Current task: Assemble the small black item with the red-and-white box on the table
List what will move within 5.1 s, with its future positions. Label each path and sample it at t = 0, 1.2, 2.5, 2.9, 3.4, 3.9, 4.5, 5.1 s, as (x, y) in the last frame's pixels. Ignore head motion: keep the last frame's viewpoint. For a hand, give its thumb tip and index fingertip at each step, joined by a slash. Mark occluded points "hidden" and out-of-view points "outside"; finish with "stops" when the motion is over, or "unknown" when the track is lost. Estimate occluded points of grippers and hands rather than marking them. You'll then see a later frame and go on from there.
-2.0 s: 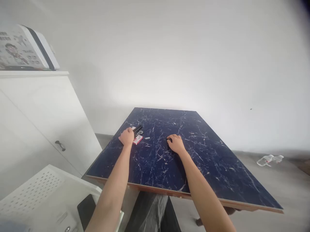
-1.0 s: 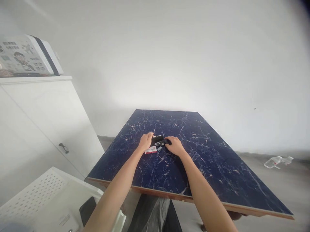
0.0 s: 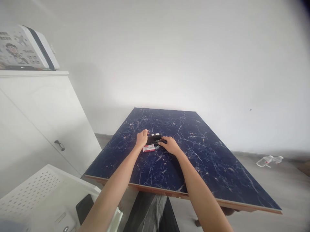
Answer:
silver strip of staples: (157, 148) (157, 148) (166, 136) (167, 135) (167, 134) (168, 135) stops
right hand: (159, 142)/(160, 141) (168, 142)/(167, 141) (167, 137)/(166, 134) (168, 135)/(166, 135) (168, 136)/(167, 134) stops

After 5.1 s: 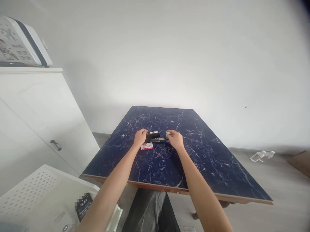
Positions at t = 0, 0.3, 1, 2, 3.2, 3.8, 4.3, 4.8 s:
silver strip of staples: (168, 133) (169, 132) (162, 134) (163, 137) hidden hidden hidden hidden
left hand: (145, 131)/(149, 132) (145, 130)/(148, 131) (161, 137)/(163, 133) (158, 134)/(160, 132) (153, 133)/(152, 133) (152, 132)/(152, 135) (152, 132)/(152, 135) (142, 130)/(144, 131)
right hand: (167, 134)/(166, 131) (169, 133)/(167, 131) (163, 133)/(162, 133) (165, 138)/(164, 138) (166, 139)/(165, 137) (162, 142)/(160, 141) (162, 145)/(159, 146) (161, 136)/(152, 131)

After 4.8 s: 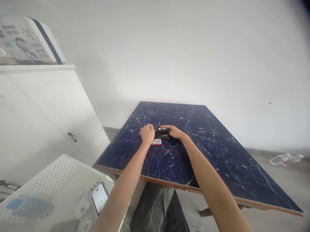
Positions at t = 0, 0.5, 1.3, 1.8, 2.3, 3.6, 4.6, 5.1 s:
black stapler: (162, 133) (163, 133) (169, 135) (169, 137) (170, 138) stops
red-and-white staple box: (156, 142) (156, 142) (156, 142) (156, 142) (162, 136) (165, 141) stops
small white printed box: (162, 128) (162, 128) (162, 128) (162, 128) (162, 128) (162, 128) (166, 129) (167, 133)
small white paper slip: hidden hidden (171, 153) (163, 139) (157, 128) hidden hidden hidden
left hand: (150, 125)/(153, 127) (155, 127)/(157, 131) (172, 154)/(169, 142) (160, 149)/(160, 143) (159, 131)/(159, 128) (166, 148)/(169, 133) (164, 129)/(167, 126) (165, 132)/(168, 133)
right hand: (170, 132)/(161, 127) (171, 134)/(165, 128) (167, 135)/(169, 127) (167, 136)/(170, 124) (168, 135)/(169, 125) (169, 137)/(170, 127) stops

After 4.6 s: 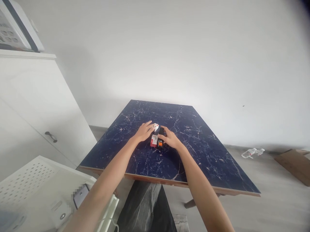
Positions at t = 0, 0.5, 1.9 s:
left hand: (153, 128)/(156, 125) (154, 130)/(157, 132) (154, 147)/(158, 131)

